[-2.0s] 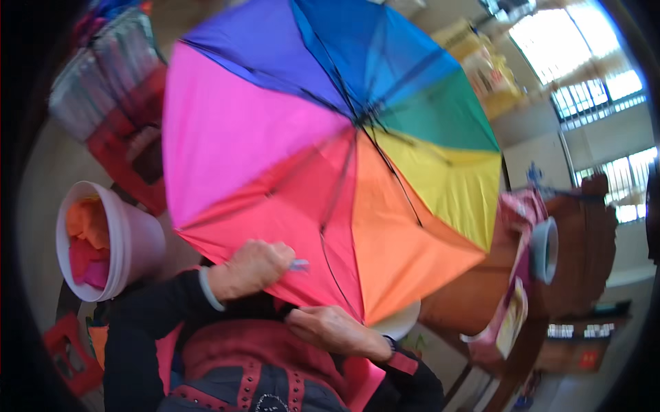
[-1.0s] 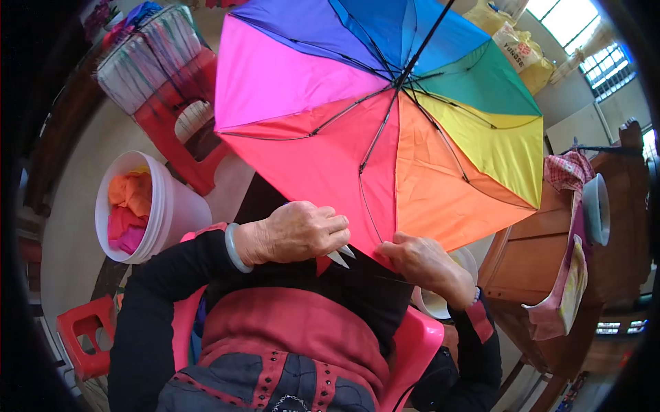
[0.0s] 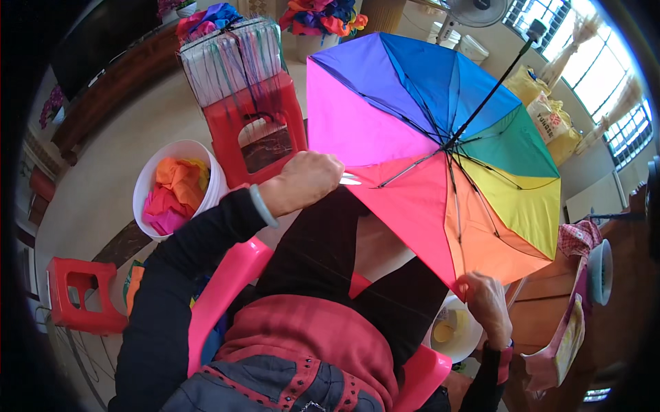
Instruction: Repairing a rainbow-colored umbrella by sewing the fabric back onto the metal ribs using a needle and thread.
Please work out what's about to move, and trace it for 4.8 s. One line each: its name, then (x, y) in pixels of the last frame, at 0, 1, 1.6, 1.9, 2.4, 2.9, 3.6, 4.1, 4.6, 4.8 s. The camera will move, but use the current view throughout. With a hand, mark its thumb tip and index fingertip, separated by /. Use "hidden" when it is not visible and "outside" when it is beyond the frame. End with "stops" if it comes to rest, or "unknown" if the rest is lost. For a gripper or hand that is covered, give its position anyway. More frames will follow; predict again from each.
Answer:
rainbow umbrella: (447, 147) (440, 151) (439, 141) (432, 144) (433, 142) (437, 142) (448, 147) stops
small thread snips: (345, 178) (356, 178) (332, 197) (342, 233) (354, 246) (355, 246) (348, 242) (346, 229) (382, 196) (383, 191)
left hand: (333, 175)/(331, 173) (350, 179)/(341, 182) (328, 202)/(331, 201) (341, 246)/(343, 245) (353, 258)/(354, 254) (354, 256)/(359, 251) (350, 254)/(355, 248) (342, 237)/(343, 228) (380, 208)/(371, 202) (380, 198)/(372, 195)
right hand: (461, 290)/(461, 286) (452, 293)/(451, 294) (368, 255)/(366, 247) (404, 278)/(403, 273) (416, 288)/(414, 282) (411, 284)/(410, 279) (404, 281)/(406, 279) (496, 292)/(501, 283) (462, 295)/(463, 289) (470, 298)/(471, 293)

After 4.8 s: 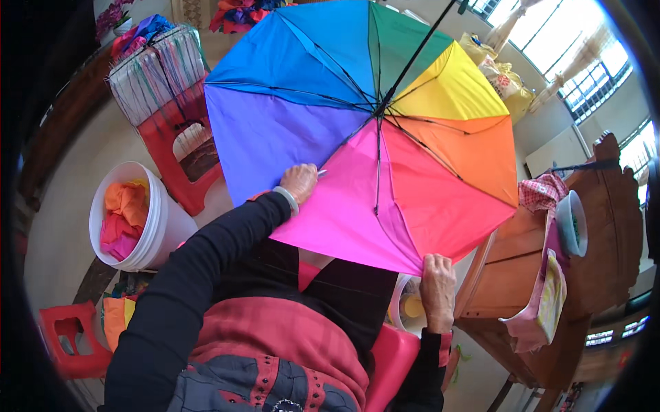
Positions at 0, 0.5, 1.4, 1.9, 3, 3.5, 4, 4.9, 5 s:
small thread snips: (319, 173) (316, 168) (288, 197) (255, 233) (131, 169) (161, 199) (133, 161) (322, 185) (320, 196)
needle with green thread: hidden hidden (315, 273) (335, 263) (314, 236) (334, 266) hidden hidden hidden
left hand: (316, 181)/(308, 180) (316, 178)/(305, 174) (347, 199)/(348, 189) (280, 261)/(280, 260) (154, 181)/(155, 182) (175, 212)/(173, 216) (152, 166)/(151, 173) (312, 192)/(308, 191) (312, 204)/(308, 203)
right hand: (428, 269)/(428, 263) (466, 267)/(470, 261) (315, 288)/(315, 282) (379, 279)/(374, 276) (464, 279)/(460, 279) (516, 298)/(518, 291) (579, 334)/(581, 326) (454, 262)/(452, 263) (455, 276)/(453, 278)

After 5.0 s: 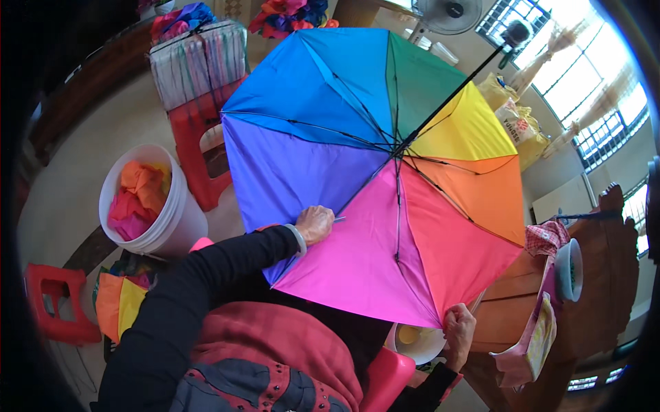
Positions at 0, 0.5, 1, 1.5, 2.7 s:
small thread snips: (337, 219) (330, 221) (322, 216) (320, 216) (311, 219)
left hand: (329, 226)/(325, 224) (332, 232)/(328, 239) (328, 224)/(323, 234) (328, 224)/(325, 232) (323, 218)/(322, 225)
right hand: (453, 311)/(450, 313) (382, 234)/(381, 233) (347, 227)/(346, 227) (337, 235)/(337, 234) (336, 234)/(331, 231)

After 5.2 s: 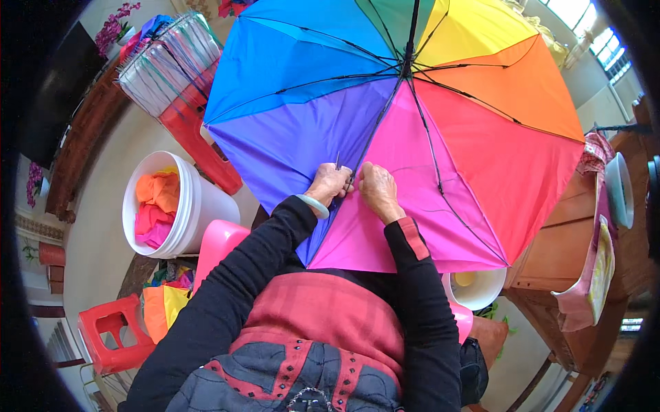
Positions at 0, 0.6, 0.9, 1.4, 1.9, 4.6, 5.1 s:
rainbow umbrella: (405, 75) (405, 76) (405, 76) (407, 76) (408, 76) (398, 66) (408, 60)
small thread snips: (338, 165) (332, 164) (329, 164) (331, 165) (340, 165) hidden (327, 109)
needle with green thread: (358, 175) (361, 176) (362, 184) (362, 182) (367, 178) (623, 148) (349, 130)
left hand: (350, 170)/(351, 180) (346, 167)/(349, 177) (342, 166)/(346, 175) (344, 165)/(346, 173) (351, 168)/(352, 175) (341, 132)/(342, 130) (341, 117)/(342, 120)
right hand: (365, 175)/(367, 176) (366, 188)/(372, 177) (366, 206)/(377, 188) (367, 204)/(373, 185) (372, 193)/(378, 180) unknown

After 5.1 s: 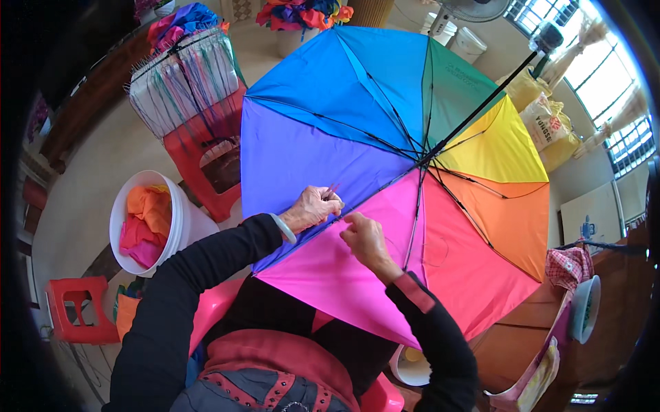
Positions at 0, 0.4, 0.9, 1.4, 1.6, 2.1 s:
small thread snips: (328, 193) (330, 201) (332, 204) (329, 202) (329, 201) (348, 215)
needle with green thread: (343, 217) (370, 218) (387, 242) (394, 235) (402, 236) (390, 227)
left hand: (340, 205)/(339, 207) (333, 210)/(332, 212) (334, 213)/(330, 216) (334, 215)/(332, 217) (334, 217)/(331, 218) (338, 216)/(336, 211)
right hand: (345, 229)/(347, 222) (392, 210)/(392, 211) (533, 238)/(530, 235) (350, 223)/(356, 223) (363, 224)/(367, 226) (399, 226)/(403, 230)

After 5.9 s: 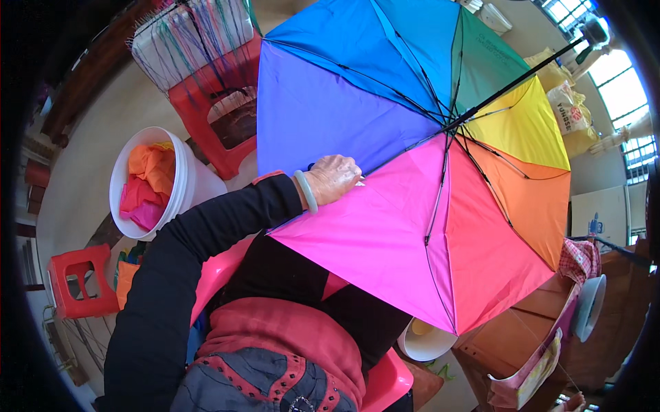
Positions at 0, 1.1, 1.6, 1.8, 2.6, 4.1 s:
rainbow umbrella: (448, 129) (456, 132) (453, 132) (456, 130) (458, 132) (461, 136)
small thread snips: (358, 181) (361, 170) (383, 193) (381, 190) (364, 177) (359, 174)
needle with green thread: (526, 330) hidden hidden hidden (387, 184) (371, 190)
left hand: (352, 179)/(345, 178) (356, 181)/(343, 174) (372, 198)/(368, 192) (370, 195)/(368, 190) (371, 186)/(363, 195) (370, 182)/(366, 190)
right hand: (583, 394)/(583, 397) (509, 294)/(506, 293) (497, 293)/(495, 292) (515, 300)/(512, 300) (393, 188)/(395, 188) (375, 192)/(375, 192)

